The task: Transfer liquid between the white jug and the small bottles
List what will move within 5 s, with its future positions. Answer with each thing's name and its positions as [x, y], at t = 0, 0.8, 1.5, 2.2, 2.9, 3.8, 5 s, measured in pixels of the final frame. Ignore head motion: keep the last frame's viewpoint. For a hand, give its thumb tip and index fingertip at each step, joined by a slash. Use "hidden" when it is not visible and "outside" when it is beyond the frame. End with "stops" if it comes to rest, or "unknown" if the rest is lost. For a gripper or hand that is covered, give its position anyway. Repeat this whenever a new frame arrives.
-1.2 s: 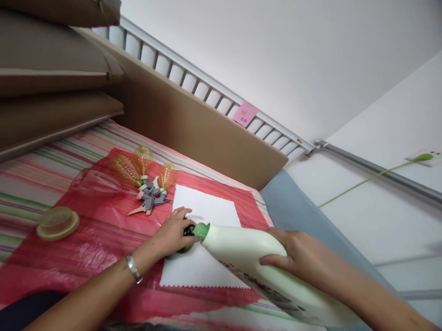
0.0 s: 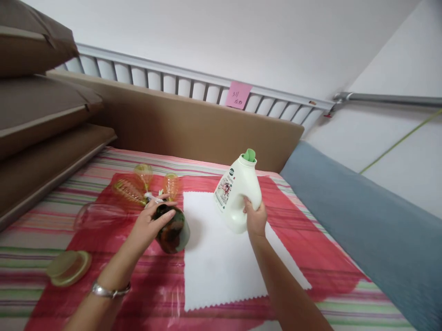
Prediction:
dark green bottle: [173, 231] [206, 287] [200, 265] stops
black pump head with tube: hidden [209, 231] [254, 219] [212, 242] [207, 245] [206, 250] [207, 244]
left hand: [174, 211]/[176, 205] [223, 291]/[230, 269] [218, 262]/[216, 247] [208, 263]/[212, 244] [207, 282]/[202, 228] [208, 282]/[200, 222] [207, 281]/[199, 223]
right hand: [244, 197]/[248, 202] [222, 232]/[208, 234] [257, 229]/[280, 197] [207, 256]/[219, 224] [202, 262]/[212, 227] [197, 261]/[196, 237] [198, 257]/[203, 240]

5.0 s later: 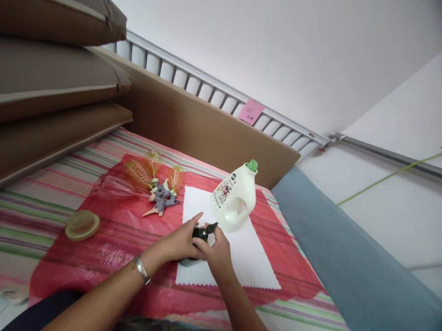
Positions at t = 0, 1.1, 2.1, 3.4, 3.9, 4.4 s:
dark green bottle: [193, 248] [193, 249] [193, 247] [272, 192] [265, 196] [265, 196]
black pump head with tube: [207, 231] [206, 233] [208, 235] [284, 188] [274, 190] [274, 190]
right hand: [199, 239]/[204, 227] [199, 238]/[204, 223] [214, 236]/[201, 234] [281, 182]/[281, 182] [278, 185]/[282, 184] [218, 201]/[213, 198]

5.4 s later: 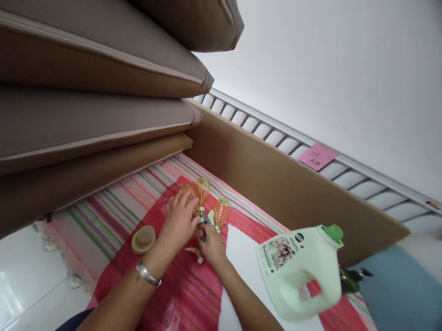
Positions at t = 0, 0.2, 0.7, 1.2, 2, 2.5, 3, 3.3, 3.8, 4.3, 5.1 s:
white detergent jug with green spout: [300, 269] [300, 269] [300, 269] [300, 269] [300, 269] [300, 269] [300, 265] [309, 271] outside outside outside
clear pink bottle: [170, 209] [170, 210] [192, 222] [246, 293] outside [253, 313] [246, 312] [246, 311] [251, 313] stops
grey and peach trigger spray head: [201, 243] [204, 242] [264, 290] outside [231, 301] [199, 251] stops
left hand: [196, 220]/[201, 204] [180, 223]/[193, 208] [208, 229]/[213, 222] [271, 302]/[270, 283] outside [282, 321]/[282, 299] [277, 329]/[273, 304] [276, 324]/[273, 304] outside/[278, 311] outside/[278, 311] outside/[280, 314]
right hand: [198, 234]/[198, 229] [202, 234]/[201, 228] [253, 275]/[246, 259] outside unknown

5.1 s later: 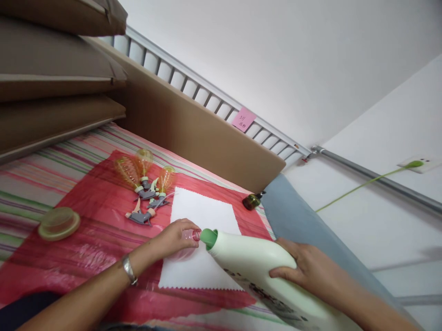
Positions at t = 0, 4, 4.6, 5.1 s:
white detergent jug with green spout: [273, 280] [283, 276] [283, 276] [271, 284]
right hand: [269, 266]/[271, 256] [271, 260]/[281, 251] [270, 259]/[281, 252] [267, 263]/[270, 257]

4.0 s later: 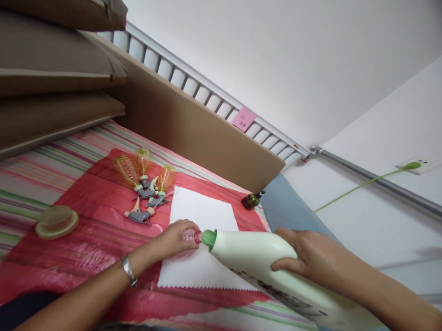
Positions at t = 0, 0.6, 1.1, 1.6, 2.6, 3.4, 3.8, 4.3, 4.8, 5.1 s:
white detergent jug with green spout: [283, 276] [283, 276] [270, 283] [236, 213] [212, 191] stops
clear pink bottle: [186, 242] [186, 242] [181, 241] [181, 239] [162, 205] [127, 184] [154, 207] [187, 234] [192, 241] [192, 241]
grey and peach trigger spray head: [139, 215] [139, 215] [139, 215] [139, 215] hidden [136, 215] [162, 197] [289, 222] [253, 228] [249, 222]
left hand: [198, 246]/[201, 233] [197, 246]/[201, 233] [195, 240]/[198, 230] [193, 237]/[195, 228] [169, 211]/[166, 186] [136, 183]/[127, 162] unknown
right hand: [272, 260]/[281, 251] [270, 259]/[281, 252] [267, 263]/[270, 257] [253, 211]/[255, 220] [210, 212]/[213, 206] [144, 213]/[138, 211] [169, 202]/[161, 196] [262, 221]/[262, 213] [234, 232]/[234, 220] [229, 230]/[231, 218]

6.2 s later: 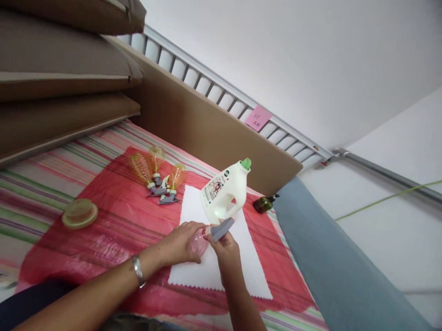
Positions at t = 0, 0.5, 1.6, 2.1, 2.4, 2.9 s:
clear pink bottle: [198, 243] [198, 243] [195, 244] [190, 246] stops
grey and peach trigger spray head: [221, 229] [218, 226] [207, 228] stops
left hand: [199, 262]/[209, 228] [200, 262]/[208, 228] [212, 241]/[213, 230] [211, 240]/[212, 231] [208, 239]/[208, 231] [207, 242]/[212, 231]

